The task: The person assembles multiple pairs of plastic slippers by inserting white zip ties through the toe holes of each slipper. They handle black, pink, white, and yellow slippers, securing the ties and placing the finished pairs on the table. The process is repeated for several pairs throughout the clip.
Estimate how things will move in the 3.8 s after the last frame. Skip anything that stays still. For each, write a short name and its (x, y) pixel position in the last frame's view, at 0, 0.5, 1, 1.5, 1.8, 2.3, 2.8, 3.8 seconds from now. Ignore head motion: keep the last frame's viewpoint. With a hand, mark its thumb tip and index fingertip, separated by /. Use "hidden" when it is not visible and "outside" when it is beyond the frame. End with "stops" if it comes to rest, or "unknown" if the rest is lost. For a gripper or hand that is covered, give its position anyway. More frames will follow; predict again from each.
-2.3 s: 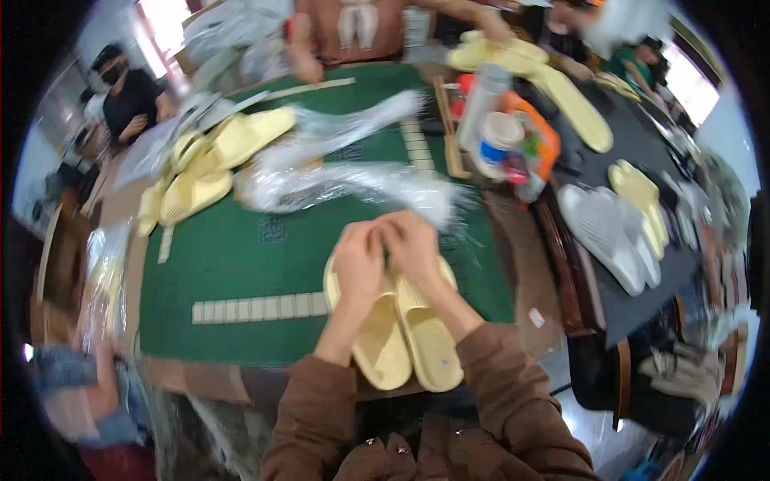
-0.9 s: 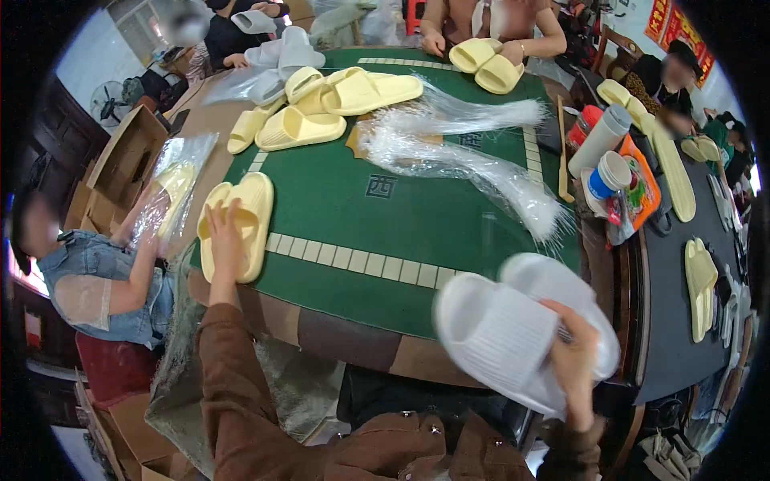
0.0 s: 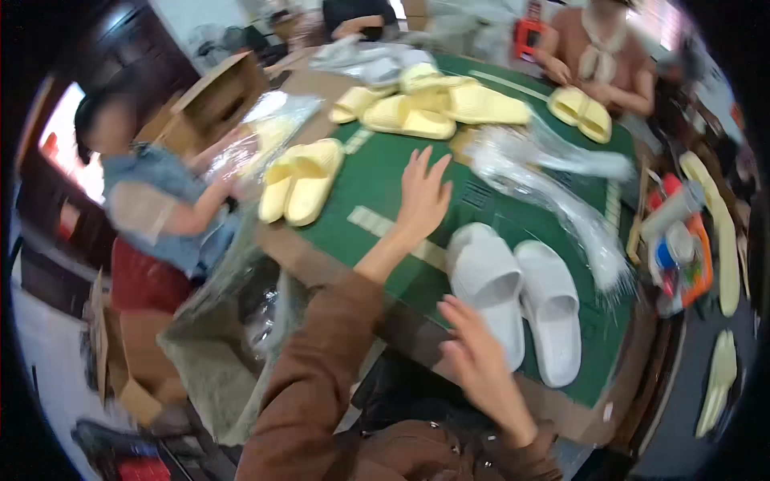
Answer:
pair of light grey slippers: (515, 301) (497, 308) (490, 310) (503, 324) (512, 325) stops
thin white zip tie: hidden hidden hidden hidden hidden (604, 304) (625, 319) (601, 458)
left hand: (449, 184)/(450, 157) (510, 325)/(522, 298) (483, 275)/(495, 263) (500, 324)/(514, 284) (510, 315)/(529, 291) (527, 310)/(536, 273) (551, 225)/(565, 205) (561, 439)/(579, 431)
right hand: (449, 346)/(454, 305) (541, 353)/(544, 333) (514, 235)/(513, 229) (598, 412)/(592, 412) outside (614, 314)/(618, 312) (639, 355)/(635, 348) outside

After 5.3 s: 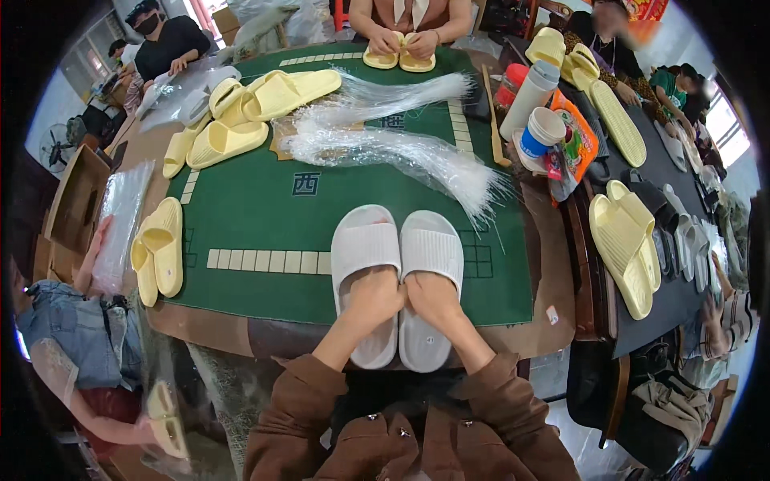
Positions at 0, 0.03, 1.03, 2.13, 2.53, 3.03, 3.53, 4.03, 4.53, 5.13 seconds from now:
thin white zip tie: hidden hidden hidden (386, 219) (372, 220) (384, 206) (385, 191) (381, 192) (382, 193) (384, 199)
left hand: (404, 284)/(387, 276) (404, 284)/(386, 276) (413, 284)/(390, 277) (426, 277)/(398, 280) (432, 277)/(397, 271) (402, 301)/(375, 288) (385, 198)/(386, 198) (375, 195)/(379, 197) (376, 197)/(379, 200) (379, 201)/(380, 200)
right hand: (406, 278)/(410, 288) (404, 278)/(409, 286) (414, 290)/(414, 285) (385, 198)/(386, 203) (374, 218)/(380, 215) (397, 190)/(400, 191) (395, 189)/(395, 186) (400, 188)/(393, 176) (393, 198)/(389, 193) (391, 200)/(390, 198)

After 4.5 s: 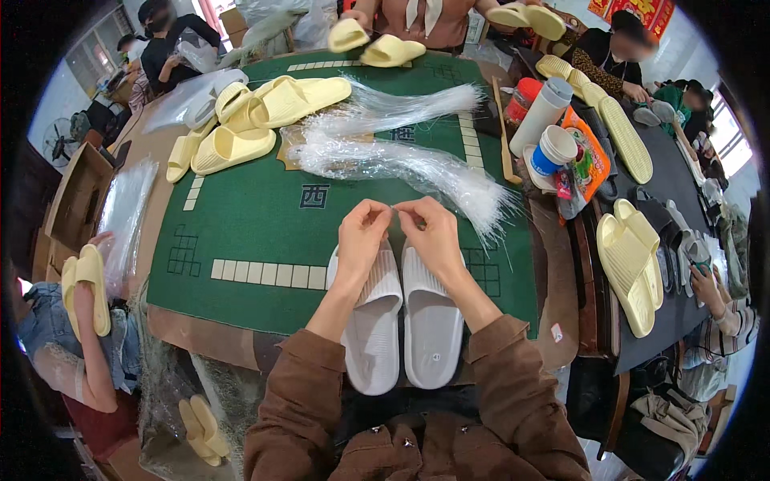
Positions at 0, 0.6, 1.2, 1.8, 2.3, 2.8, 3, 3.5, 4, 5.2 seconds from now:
pair of light grey slippers: (399, 313) (399, 313) (399, 313) (399, 313) (407, 301) (403, 298) (399, 302) (392, 303) (206, 267) (186, 264)
pair of yellow slippers: (628, 265) (628, 265) (628, 265) (628, 265) (629, 262) (630, 262) (624, 261) (614, 269) (405, 304) (389, 277)
thin white zip tie: (393, 209) (395, 214) (394, 217) (404, 226) (414, 235) (405, 233) (402, 232) (395, 230) hidden hidden
left hand: (387, 211)/(389, 215) (389, 216)/(390, 215) (387, 222)/(389, 218) (387, 216)/(390, 205) (417, 339)/(429, 322) (407, 352)/(415, 323) (414, 347)/(422, 312) (415, 338)/(401, 299) (209, 281)/(201, 260) (387, 272)/(394, 240)
right hand: (404, 214)/(400, 208) (402, 215)/(401, 213) (395, 214)/(400, 212) (655, 288)/(652, 280) (645, 281)/(648, 271) (654, 284)/(658, 275) (635, 270)/(644, 255) (628, 268)/(632, 248) (414, 299)/(425, 295) outside

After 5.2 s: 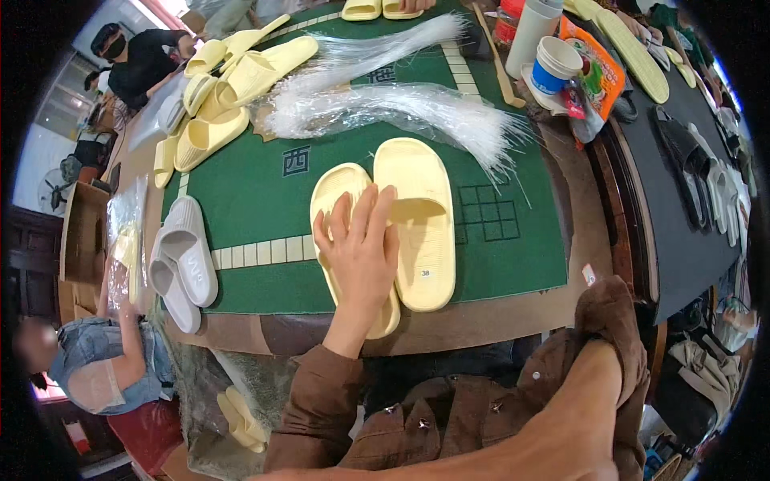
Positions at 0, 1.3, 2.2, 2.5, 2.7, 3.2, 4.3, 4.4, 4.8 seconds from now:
pair of yellow slippers: (387, 232) (399, 223) (305, 249) (234, 245) (225, 248) stops
pair of black slippers: (682, 162) (677, 162) (546, 309) (445, 258) (433, 255) (433, 255) (441, 259) (442, 259) (454, 264)
left hand: (384, 227)/(382, 190) (372, 230)/(371, 192) (287, 248)/(276, 216) (218, 245)/(203, 219) (208, 246)/(195, 223) (220, 237)/(203, 211) (441, 238)/(456, 206) (444, 242)/(458, 208) (420, 149)/(419, 129)
right hand: outside (683, 155)/(692, 164) (560, 307)/(571, 278) (445, 252)/(469, 257) (507, 272)/(500, 257) (582, 250)/(585, 242) (621, 335)/(626, 333) (621, 297)/(624, 299) (520, 185)/(531, 178)

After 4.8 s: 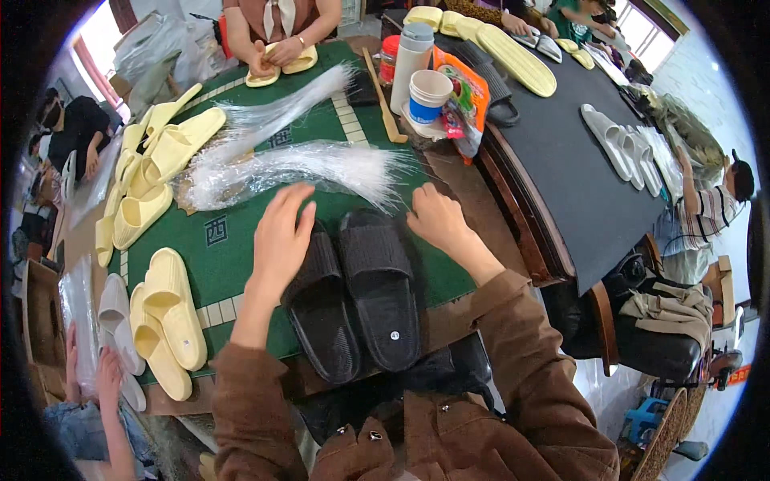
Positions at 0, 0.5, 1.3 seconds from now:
thin white zip tie: (403, 204) (442, 194) (535, 346)
left hand: (309, 206)/(307, 188) (323, 184)/(320, 155) (401, 239)/(396, 201)
right hand: (413, 214)/(421, 204) (485, 205)/(474, 199) (586, 309)/(573, 312)

